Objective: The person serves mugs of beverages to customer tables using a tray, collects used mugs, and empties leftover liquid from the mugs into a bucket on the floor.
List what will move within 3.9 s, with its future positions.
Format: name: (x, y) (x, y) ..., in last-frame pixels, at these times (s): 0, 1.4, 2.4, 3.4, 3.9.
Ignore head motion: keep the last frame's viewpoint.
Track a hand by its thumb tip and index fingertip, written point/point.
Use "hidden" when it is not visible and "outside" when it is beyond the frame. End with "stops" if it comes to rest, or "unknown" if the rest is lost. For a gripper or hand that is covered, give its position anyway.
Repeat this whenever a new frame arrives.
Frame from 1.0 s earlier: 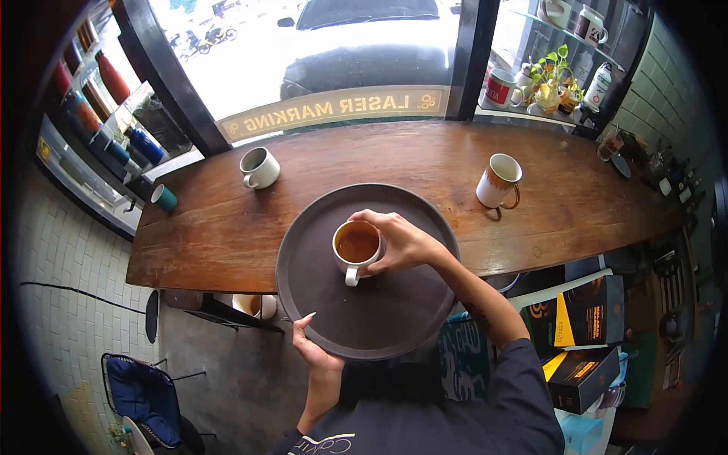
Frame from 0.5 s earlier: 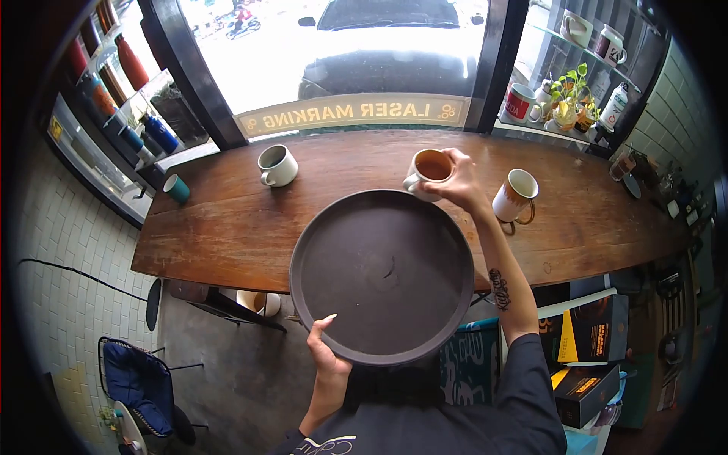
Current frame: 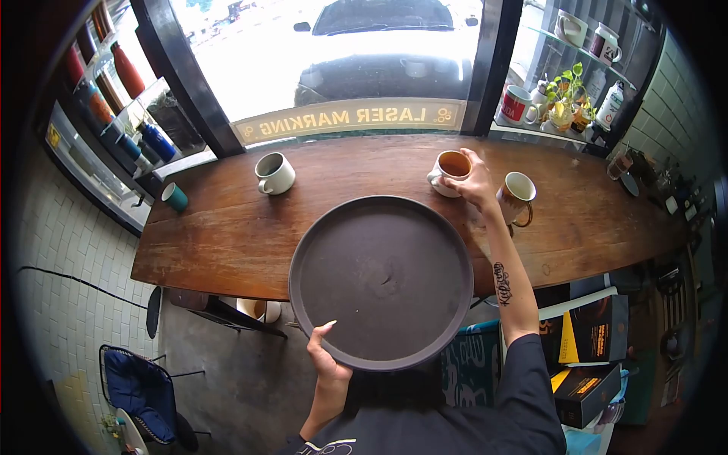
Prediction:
round dark serving tray: (381, 282) (364, 319) (216, 446) (175, 392) (196, 392)
short white mug of brown drink: (450, 173) (429, 185) hidden hidden hidden
tall white and brown mug: (514, 197) (438, 241) (196, 433) (158, 361) (204, 336)
left hand: (325, 324)/(335, 315) (299, 363)/(316, 347) outside (171, 424)/(175, 414) (184, 416)/(191, 410)
right hand: (441, 180)/(463, 151) (447, 267)/(458, 276) (200, 445)/(202, 440) (155, 364)/(163, 367) (203, 338)/(207, 345)

